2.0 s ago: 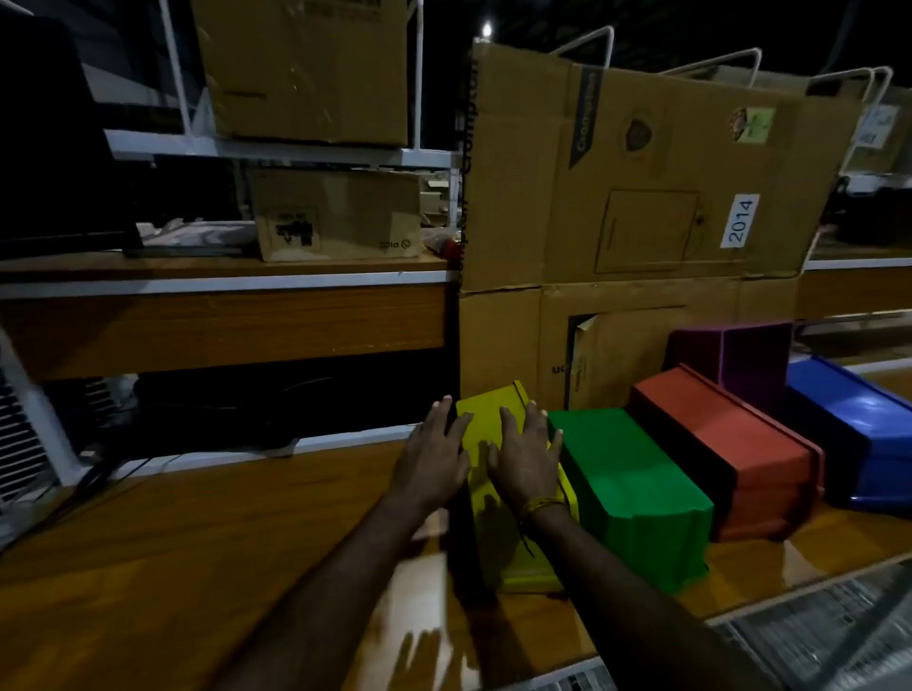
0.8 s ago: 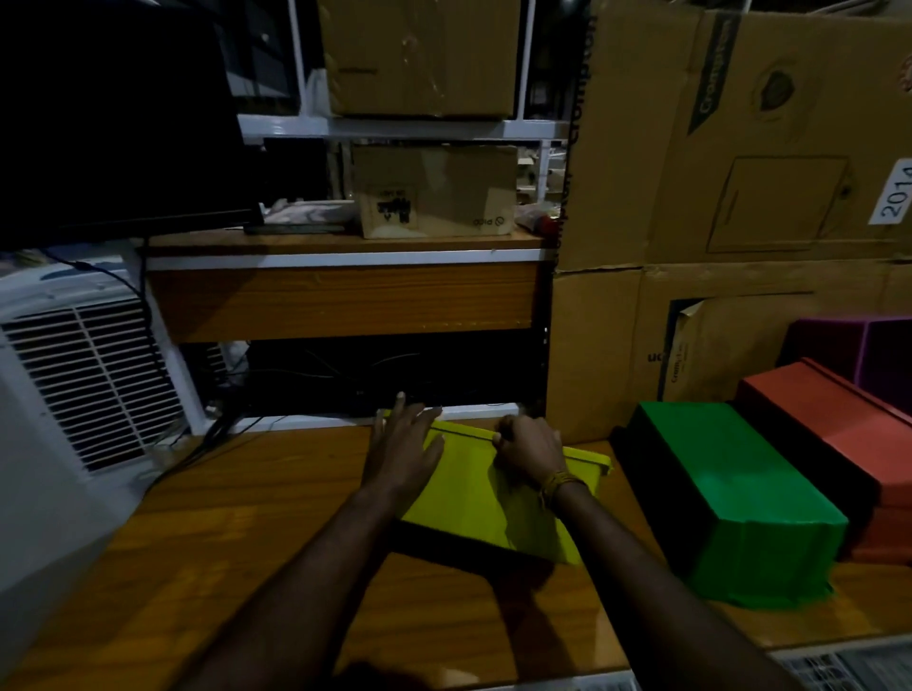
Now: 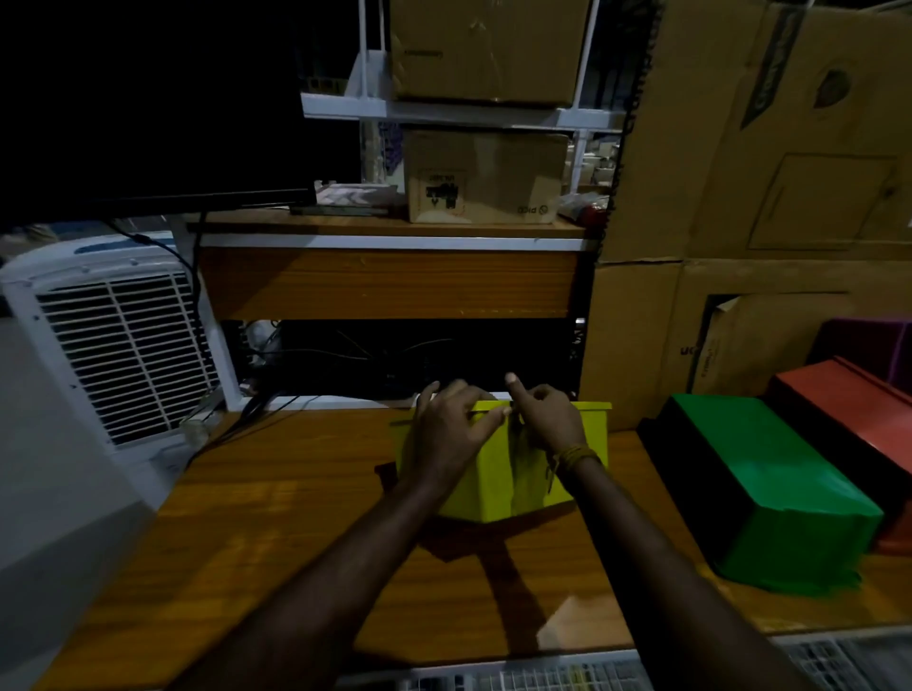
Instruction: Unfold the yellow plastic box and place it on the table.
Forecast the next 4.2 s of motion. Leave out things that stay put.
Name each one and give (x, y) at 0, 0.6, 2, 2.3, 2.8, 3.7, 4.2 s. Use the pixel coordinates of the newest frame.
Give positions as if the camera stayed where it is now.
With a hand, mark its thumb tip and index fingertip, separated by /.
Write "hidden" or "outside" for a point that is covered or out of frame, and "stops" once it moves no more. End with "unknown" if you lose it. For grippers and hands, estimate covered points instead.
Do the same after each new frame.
yellow plastic box: (502, 462) (532, 461) (462, 462) (451, 460) (458, 467) (417, 459) (349, 475)
left hand: (506, 408)/(491, 407) (500, 466)/(484, 456) (413, 509)/(422, 493) (471, 505)/(474, 479) (492, 525)/(481, 528) (349, 418)/(353, 422) (251, 470)/(253, 472)
right hand: (510, 379)/(518, 407) (593, 438)/(593, 431) (544, 476)/(544, 466) (519, 485)/(520, 465) (553, 476)/(548, 459) (480, 416)/(482, 416) (387, 469)/(387, 471)

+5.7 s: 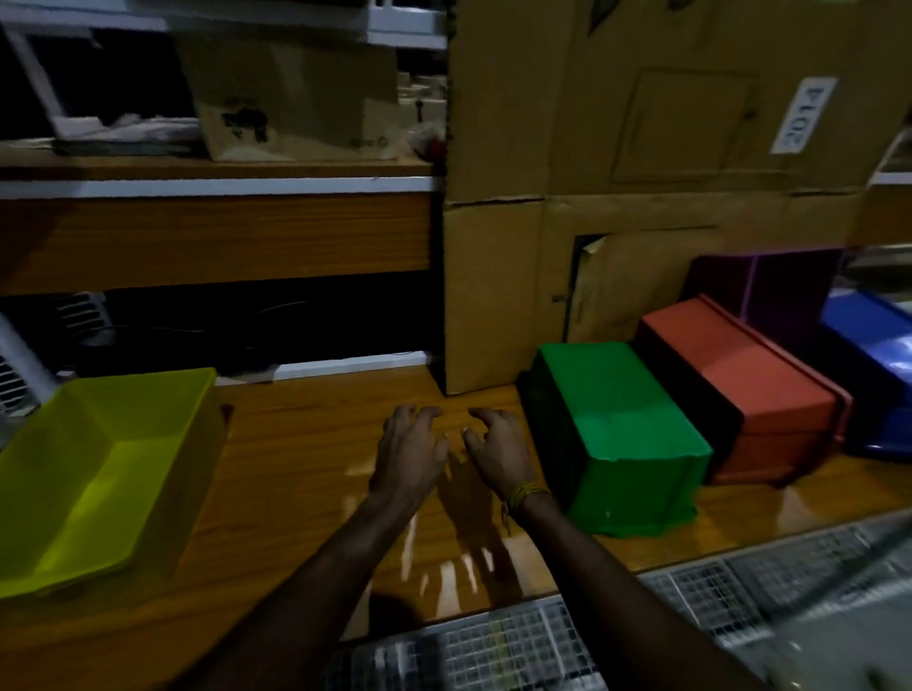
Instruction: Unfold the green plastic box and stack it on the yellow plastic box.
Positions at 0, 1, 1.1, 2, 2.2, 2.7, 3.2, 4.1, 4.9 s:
green plastic box: (616, 433) (546, 448) (527, 442) (407, 406) (404, 411) (400, 398) (395, 430) (396, 450) (408, 455)
left hand: (448, 434)/(442, 409) (551, 424)/(529, 416) (529, 425)/(506, 410) (310, 449)/(288, 426) (268, 428)/(269, 410) (287, 446)/(259, 417) (286, 475)/(274, 461) (299, 523)/(298, 514) (343, 522)/(352, 503)
right hand: (471, 426)/(479, 411) (602, 421)/(619, 435) (580, 423)/(598, 431) (429, 459)/(453, 438) (432, 420)/(447, 407) (415, 440)/(437, 417) (437, 479)/(443, 458) (386, 533)/(382, 512) (407, 523)/(424, 515)

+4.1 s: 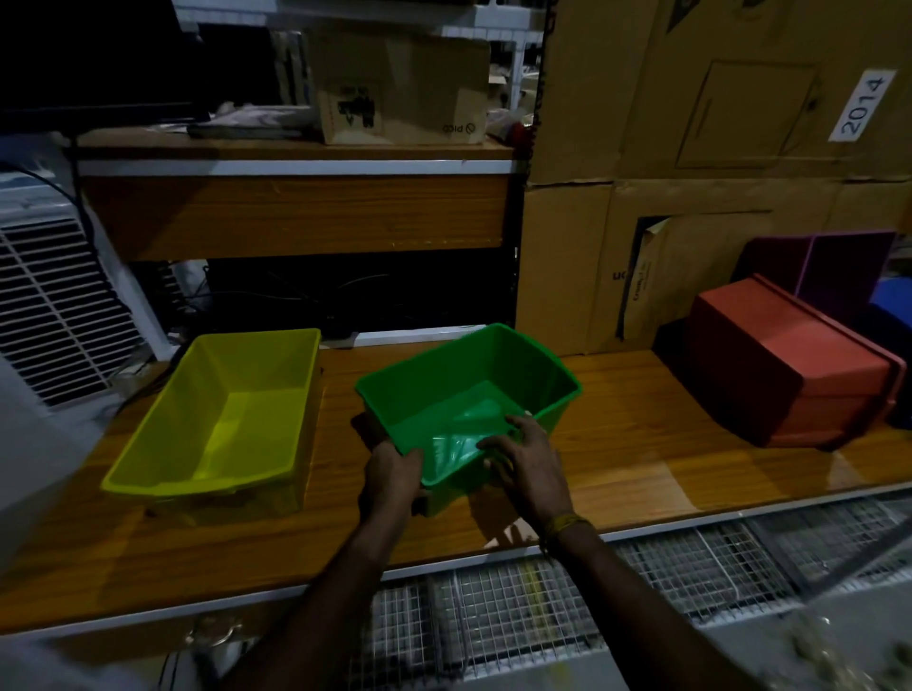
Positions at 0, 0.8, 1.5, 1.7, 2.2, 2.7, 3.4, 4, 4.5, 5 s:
green plastic box: (467, 410) (482, 414) (487, 411) (491, 413) (478, 411) (495, 394) (497, 384) (455, 372) (300, 299) (179, 347)
left hand: (417, 453)/(412, 447) (459, 450)/(463, 437) (495, 462)/(483, 461) (455, 456)/(460, 450) (468, 450)/(456, 422) (459, 371)/(449, 354) (459, 406)/(442, 387) (410, 353)/(404, 355) (243, 283)/(247, 282) (125, 333)/(132, 332)
right hand: (492, 463)/(487, 446) (511, 454)/(523, 450) (546, 458)/(541, 445) (541, 452)/(540, 440) (526, 433)/(534, 420) (541, 366)/(539, 362) (531, 396)/(528, 389) (486, 370)/(486, 357) (335, 291)/(341, 279) (222, 337)/(230, 322)

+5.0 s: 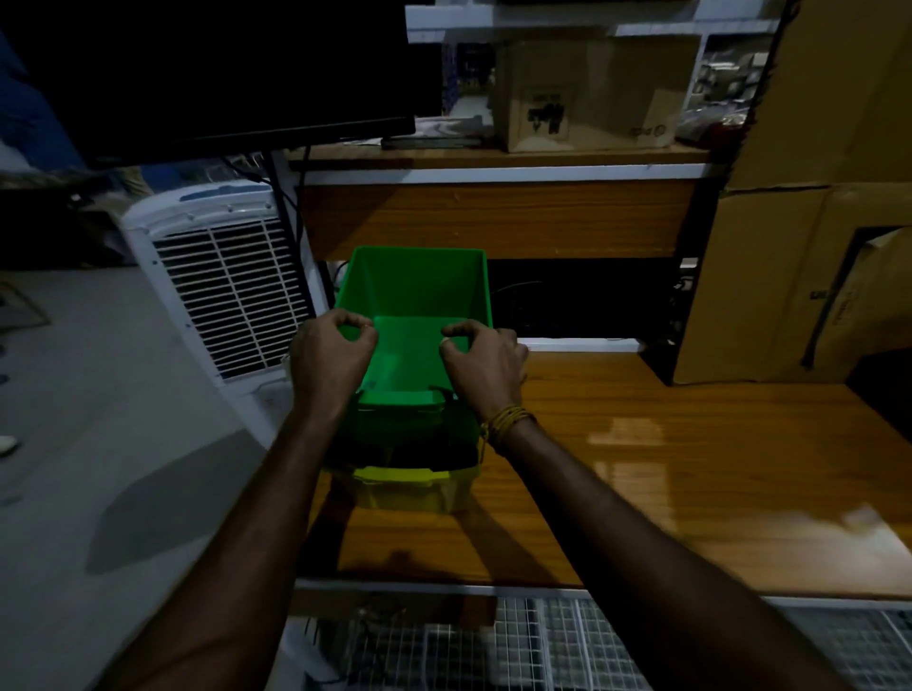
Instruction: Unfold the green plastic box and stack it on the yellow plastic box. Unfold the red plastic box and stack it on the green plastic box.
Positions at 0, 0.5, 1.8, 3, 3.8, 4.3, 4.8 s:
green plastic box: (413, 345) (412, 390) hidden hidden (469, 397) stops
red plastic box: outside outside outside outside outside (885, 422) outside
left hand: (367, 328)/(369, 328) (368, 392)/(369, 388) outside outside (875, 453)/(874, 441) (768, 428)/(754, 410) (747, 315)/(725, 341)
right hand: (448, 339)/(450, 324) (447, 410)/(448, 390) outside outside outside (877, 458)/(874, 437) outside

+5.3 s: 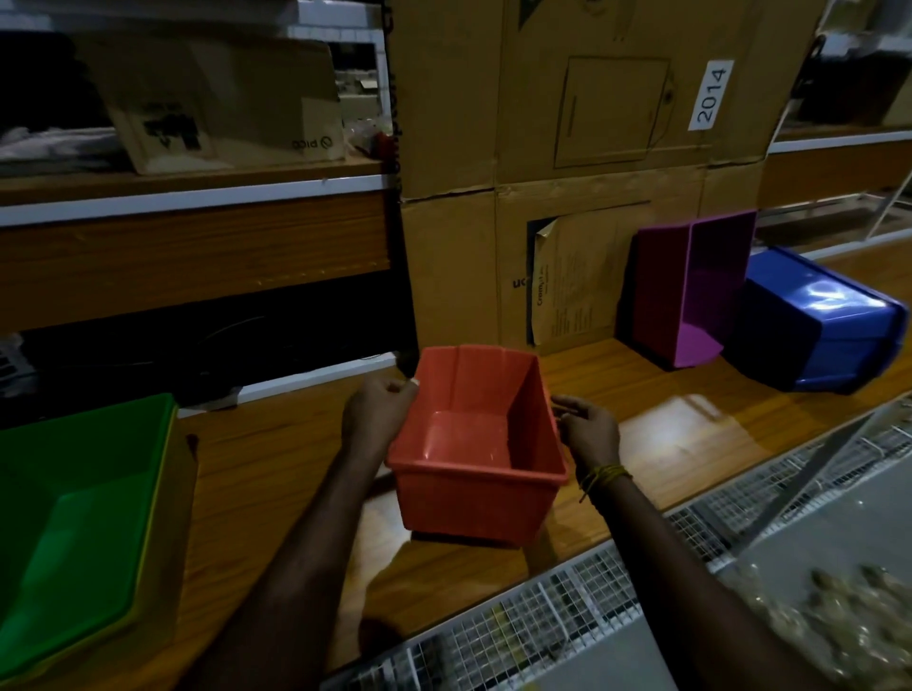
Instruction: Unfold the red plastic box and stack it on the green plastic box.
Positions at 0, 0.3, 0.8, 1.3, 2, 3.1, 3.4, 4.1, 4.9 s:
red plastic box: (475, 439) (459, 448) (434, 441) (449, 433) (446, 454) (426, 473) (422, 470) (371, 481) (70, 382)
left hand: (414, 381)/(413, 395) (434, 428)/(420, 422) (456, 489)/(467, 475) (508, 479)/(496, 461) (448, 507)/(459, 482) (441, 506)/(418, 489) (440, 513)/(419, 497) (337, 529)/(336, 514) outside
right hand: (566, 430)/(551, 407) (526, 454)/(521, 436) (522, 445)/(515, 434) (523, 440)/(510, 430) (545, 415)/(530, 417) (528, 448)/(517, 454) (514, 464)/(504, 458) (430, 491)/(431, 475) outside/(11, 423)

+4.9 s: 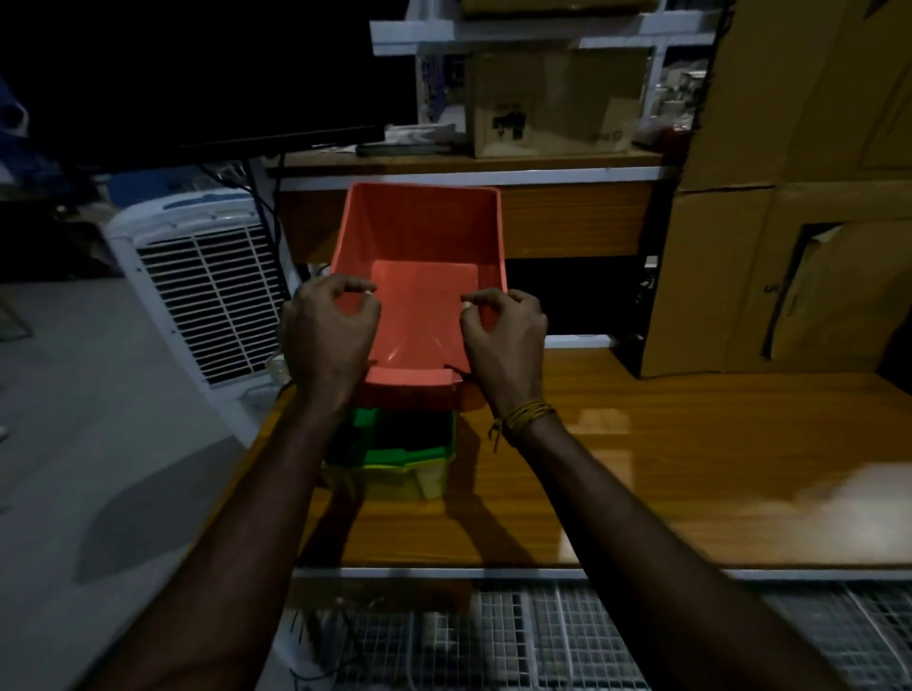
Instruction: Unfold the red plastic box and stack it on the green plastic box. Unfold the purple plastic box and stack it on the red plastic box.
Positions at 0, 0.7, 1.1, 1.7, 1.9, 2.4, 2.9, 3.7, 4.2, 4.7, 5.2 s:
red plastic box: (418, 296) (391, 365) (396, 387) (368, 389) (368, 389) (368, 389) hidden hidden hidden hidden hidden
purple plastic box: outside outside outside outside outside outside outside outside outside outside (902, 343)
left hand: (367, 293)/(368, 286) (335, 356)/(336, 353) (349, 401)/(350, 391) (482, 398)/(475, 375) (558, 401)/(549, 375) (757, 428)/(742, 393) (884, 452)/(862, 409) outside outside outside outside
right hand: (470, 305)/(468, 298) (418, 356)/(416, 353) (423, 397)/(421, 390) (518, 406)/(522, 382) (594, 408)/(596, 382) (799, 430)/(799, 406) outside outside outside outside outside

